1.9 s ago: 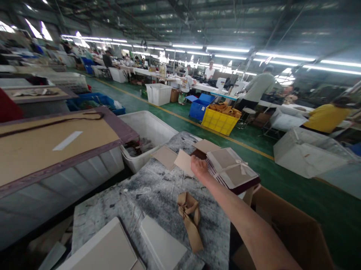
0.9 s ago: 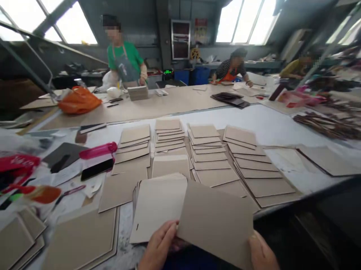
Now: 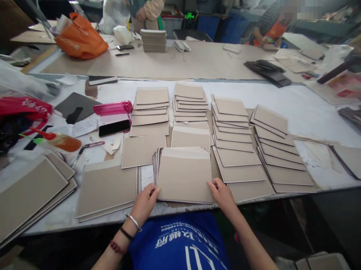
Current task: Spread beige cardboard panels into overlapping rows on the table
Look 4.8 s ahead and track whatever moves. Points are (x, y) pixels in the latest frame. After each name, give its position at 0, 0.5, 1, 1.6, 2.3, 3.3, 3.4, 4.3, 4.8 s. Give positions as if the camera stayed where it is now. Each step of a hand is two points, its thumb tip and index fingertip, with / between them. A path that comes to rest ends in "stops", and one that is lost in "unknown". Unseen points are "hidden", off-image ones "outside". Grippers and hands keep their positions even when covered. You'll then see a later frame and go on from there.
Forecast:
left hand: (159, 190)/(156, 197) (158, 189)/(155, 195) (159, 189)/(155, 194) (161, 189)/(155, 195) (160, 189)/(155, 194) (157, 189)/(156, 189) (155, 189)/(160, 182) (153, 193)/(175, 187) (152, 193)/(174, 187)

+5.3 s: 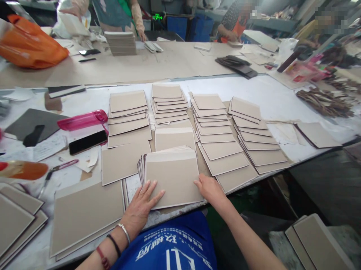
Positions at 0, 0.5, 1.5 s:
left hand: (140, 203)/(163, 192) (142, 204)/(164, 192) (167, 184)/(170, 168)
right hand: (196, 182)/(199, 182) (175, 181)/(176, 165) (172, 181)/(169, 167)

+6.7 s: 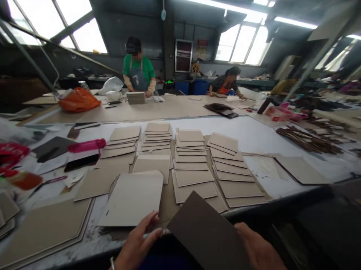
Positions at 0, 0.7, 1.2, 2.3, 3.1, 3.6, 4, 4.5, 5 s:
beige cardboard panel: (209, 236) (121, 181) (130, 193) (133, 201) stops
left hand: (160, 231)/(159, 215) (92, 194)/(96, 200) (104, 198)/(105, 205) (108, 208)/(103, 213) stops
right hand: (225, 229)/(223, 240) (160, 180)/(164, 179) (154, 204)/(157, 213) (152, 215)/(156, 223) (154, 215)/(156, 222) stops

